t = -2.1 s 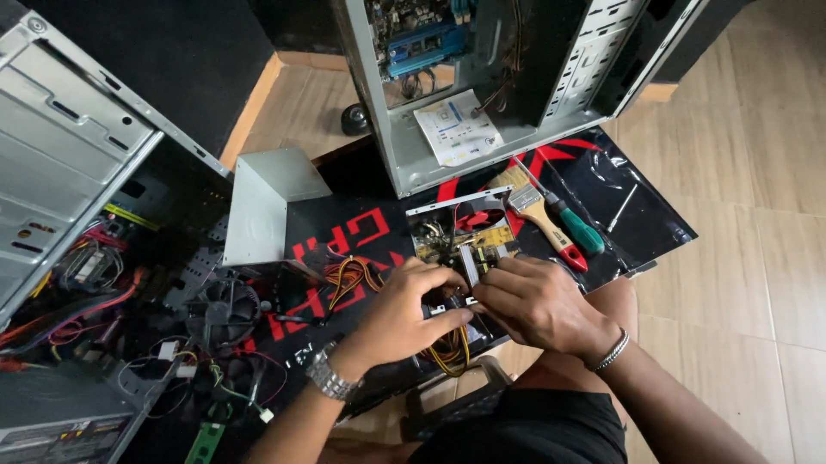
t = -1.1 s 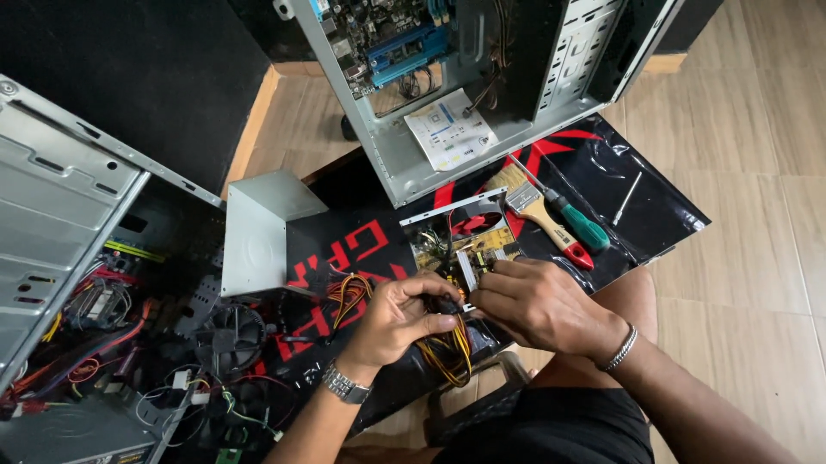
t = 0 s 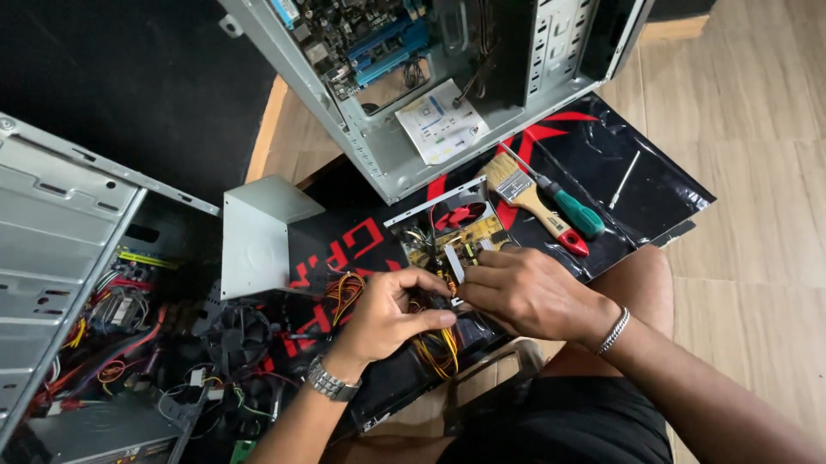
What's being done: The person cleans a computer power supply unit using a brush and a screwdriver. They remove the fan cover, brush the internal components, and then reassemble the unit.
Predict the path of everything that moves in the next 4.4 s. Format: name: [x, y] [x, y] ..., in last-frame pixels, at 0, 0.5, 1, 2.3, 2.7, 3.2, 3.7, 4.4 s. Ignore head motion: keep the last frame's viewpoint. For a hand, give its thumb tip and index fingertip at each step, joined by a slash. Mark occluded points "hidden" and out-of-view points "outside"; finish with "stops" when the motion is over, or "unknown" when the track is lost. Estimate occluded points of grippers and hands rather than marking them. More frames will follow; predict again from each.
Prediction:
open power supply unit with cables: [454, 250] [459, 245] [458, 245] [441, 254] [441, 257] [445, 256] [452, 264] [439, 284]
left hand: [458, 323]/[450, 294] [454, 324]/[446, 298] [459, 329]/[449, 304] [449, 336]/[407, 312] [429, 336]/[413, 329] [417, 316]/[402, 304] [426, 330]/[407, 326] [409, 327]/[393, 316]
right hand: [457, 306]/[481, 306] [463, 299]/[483, 304] [464, 302]/[481, 303] [453, 303]/[457, 296] [477, 306]/[467, 273] [457, 311]/[463, 306] [462, 321]/[461, 310] [451, 325]/[453, 317]

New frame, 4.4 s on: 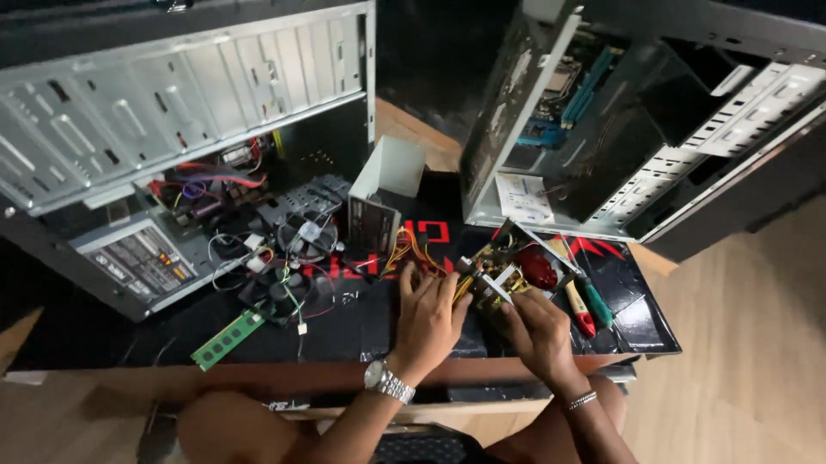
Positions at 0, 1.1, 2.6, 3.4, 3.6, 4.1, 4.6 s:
open power supply unit with cables: [514, 275] [516, 277] [502, 255] [521, 274] [526, 279] [510, 276] [503, 269]
wooden paintbrush with red tip: [570, 289] [570, 289] [570, 289] [570, 289] [570, 289] [581, 278] [624, 307]
left hand: [467, 295]/[459, 282] [441, 279]/[447, 257] [454, 247]/[454, 244] [484, 335]/[477, 224] [487, 338]/[484, 232] [476, 340]/[477, 240] [489, 335]/[463, 244]
right hand: [506, 307]/[507, 304] [579, 322]/[572, 298] [481, 236]/[475, 225] [574, 303]/[591, 288] [575, 305]/[585, 298] [597, 284]/[605, 288] [648, 312]/[660, 317]

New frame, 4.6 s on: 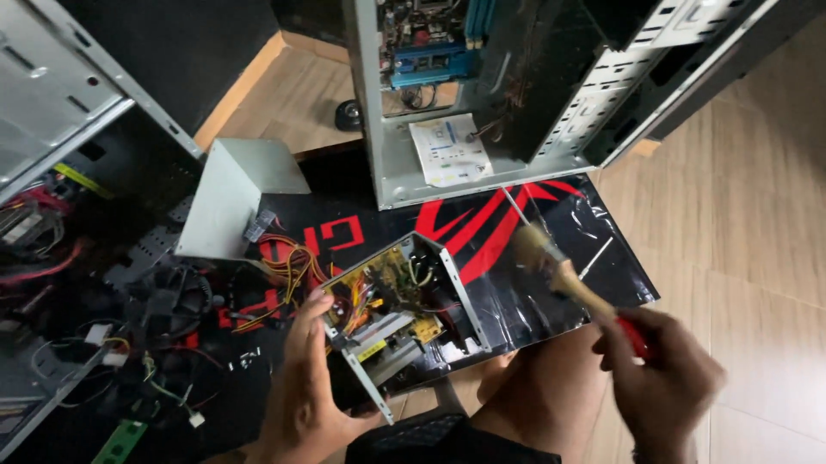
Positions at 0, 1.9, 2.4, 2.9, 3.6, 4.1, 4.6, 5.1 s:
open power supply unit with cables: [400, 317] [406, 332] [419, 340] [414, 345] [416, 343] [423, 348] [431, 362] [437, 352]
wooden paintbrush with red tip: [581, 291] [495, 362] [527, 354] [513, 375] [513, 374] [536, 318] [472, 331] [428, 287]
left hand: [404, 400]/[320, 322] [398, 409]/[338, 354] [403, 413]/[354, 363] [407, 414]/[352, 364] [358, 398]/[367, 359] [377, 400]/[376, 390] [389, 406]/[385, 408] [399, 410]/[392, 412]
right hand: [605, 313]/[620, 319] [452, 377]/[453, 363] [524, 333]/[537, 329] [474, 410]/[478, 393] [516, 364]/[564, 377] [528, 377]/[516, 319] [402, 376]/[436, 356] [360, 360]/[430, 355]

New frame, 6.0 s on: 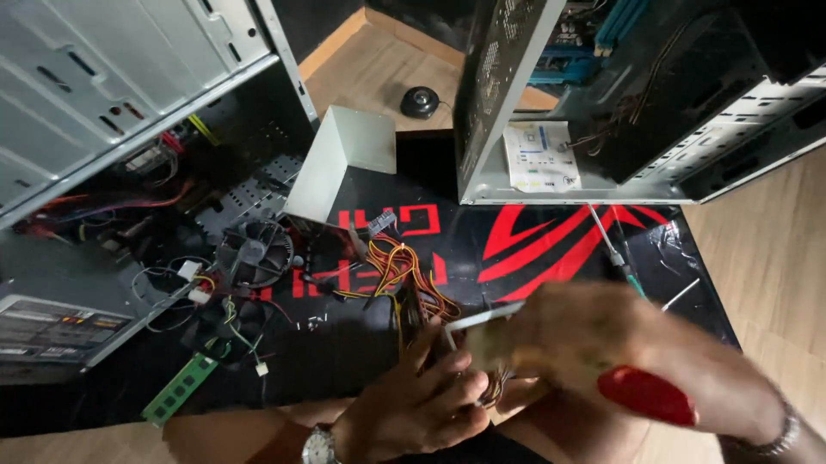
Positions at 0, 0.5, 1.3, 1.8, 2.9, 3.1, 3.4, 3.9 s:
open power supply unit with cables: [503, 361] [539, 333] [548, 335] [555, 334] [552, 338] [560, 347] [573, 345] [584, 346]
wooden paintbrush with red tip: [574, 367] [640, 342] [659, 403] [632, 431] [667, 372] [711, 355] [654, 333] [777, 365]
left hand: [470, 413]/[488, 411] [490, 404]/[517, 395] [497, 399]/[528, 396] [507, 400]/[535, 389] [507, 404]/[533, 393] [511, 412]/[543, 400] [549, 420]/[576, 413] [548, 416]/[576, 408]
right hand: [517, 395]/[490, 370] [585, 332]/[565, 313] [609, 376]/[589, 346] [583, 396]/[586, 371] [605, 381]/[579, 364] [640, 362]/[618, 353] [608, 344]/[611, 325] [673, 388]/[652, 372]

